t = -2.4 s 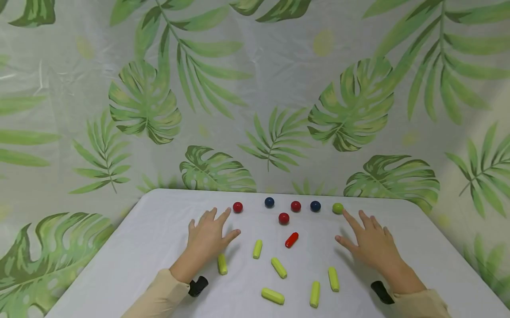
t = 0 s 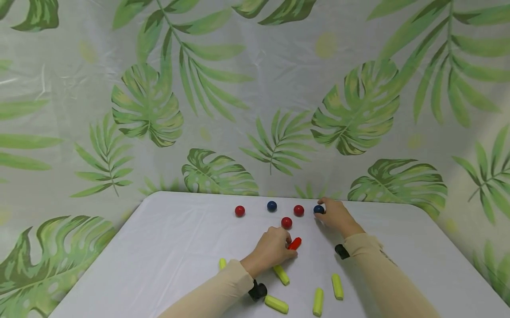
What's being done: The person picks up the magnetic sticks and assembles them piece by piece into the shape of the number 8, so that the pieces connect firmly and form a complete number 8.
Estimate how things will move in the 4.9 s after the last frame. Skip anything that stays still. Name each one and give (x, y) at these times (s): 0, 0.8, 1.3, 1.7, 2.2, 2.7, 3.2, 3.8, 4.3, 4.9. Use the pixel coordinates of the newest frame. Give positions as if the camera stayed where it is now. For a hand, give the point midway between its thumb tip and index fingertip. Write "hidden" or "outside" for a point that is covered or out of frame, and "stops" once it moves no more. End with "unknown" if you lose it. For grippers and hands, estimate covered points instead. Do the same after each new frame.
blue magnetic ball: (319, 209) (318, 210) (319, 211) (321, 214) (326, 227) (324, 235) (319, 237) (314, 237) stops
left hand: (296, 248) (295, 248) (291, 243) (292, 238) (295, 237) stops
right hand: (320, 209) (319, 209) (320, 211) (323, 215) (327, 227) (324, 235) (319, 237) (314, 238) stops

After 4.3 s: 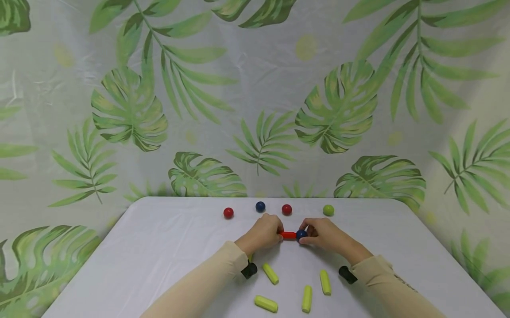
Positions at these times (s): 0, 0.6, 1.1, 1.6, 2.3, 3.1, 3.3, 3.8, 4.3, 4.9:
blue magnetic ball: (261, 207) (261, 207) (261, 207) (261, 207) (261, 207) (263, 206) (263, 206) (263, 204) (263, 206) (265, 222)
left hand: (286, 236) (285, 234) (279, 223) (266, 204) (265, 201) (268, 206) (268, 206) (268, 204) (271, 205) (272, 223)

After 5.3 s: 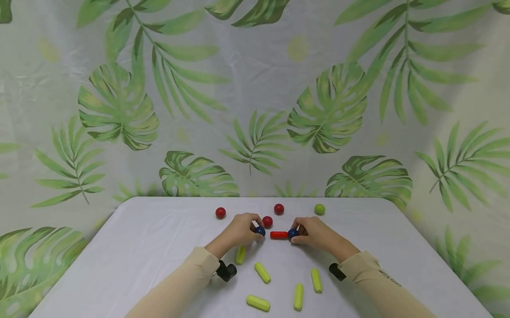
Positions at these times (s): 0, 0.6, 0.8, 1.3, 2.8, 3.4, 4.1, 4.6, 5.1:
left hand: (266, 232) (269, 235) (269, 235) (271, 235) (271, 235) (271, 235) (263, 231) (248, 242) (248, 250)
right hand: (295, 235) (294, 235) (294, 236) (294, 235) (291, 235) (277, 234) stops

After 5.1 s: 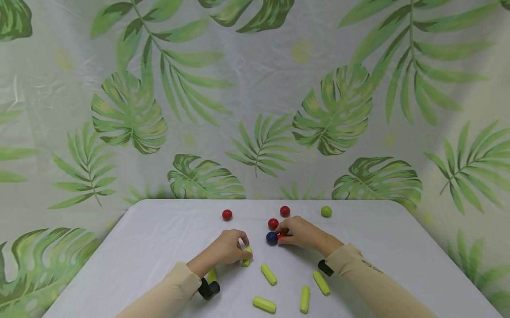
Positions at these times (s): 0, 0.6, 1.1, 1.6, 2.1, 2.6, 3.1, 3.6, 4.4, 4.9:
yellow-green magnetic stick: (247, 256) (247, 256) (247, 256) (254, 252) (264, 251) (269, 251) (271, 251) stops
left hand: (254, 252) (251, 257) (251, 256) (259, 251) (268, 249) (272, 250) (274, 250) (276, 250) (272, 242) (276, 239)
right hand: (280, 238) (280, 238) (280, 238) (280, 238) (280, 238) (280, 238) (280, 239) (280, 239) (285, 251) (277, 272)

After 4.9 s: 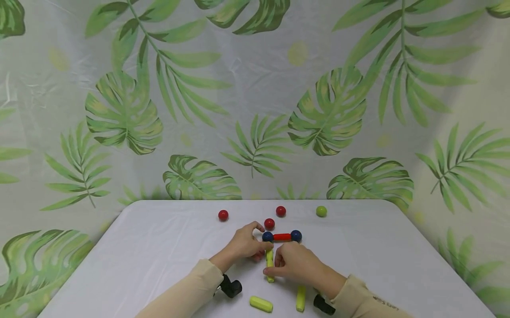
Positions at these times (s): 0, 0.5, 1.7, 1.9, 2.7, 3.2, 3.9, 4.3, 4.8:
yellow-green magnetic stick: (270, 271) (270, 272) (275, 286) stops
right hand: (274, 271) (274, 274) (281, 287) (280, 287) (286, 254) (285, 224) (276, 223) (273, 224) (272, 225)

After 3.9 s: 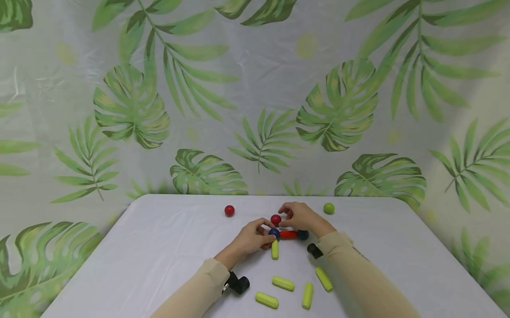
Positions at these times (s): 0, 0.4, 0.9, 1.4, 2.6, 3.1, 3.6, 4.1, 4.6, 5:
yellow-green magnetic stick: (275, 249) (275, 249) (275, 249) (275, 248) (274, 237) stops
red magnetic ball: (276, 220) (275, 220) (276, 219) (284, 216) (289, 236) (282, 252) (279, 254) (278, 252) stops
left hand: (278, 233) (278, 233) (279, 232) (280, 231) (279, 222) stops
right hand: (282, 219) (279, 220) (278, 221) (286, 217) (291, 238) (285, 253) (281, 255) (280, 254) stops

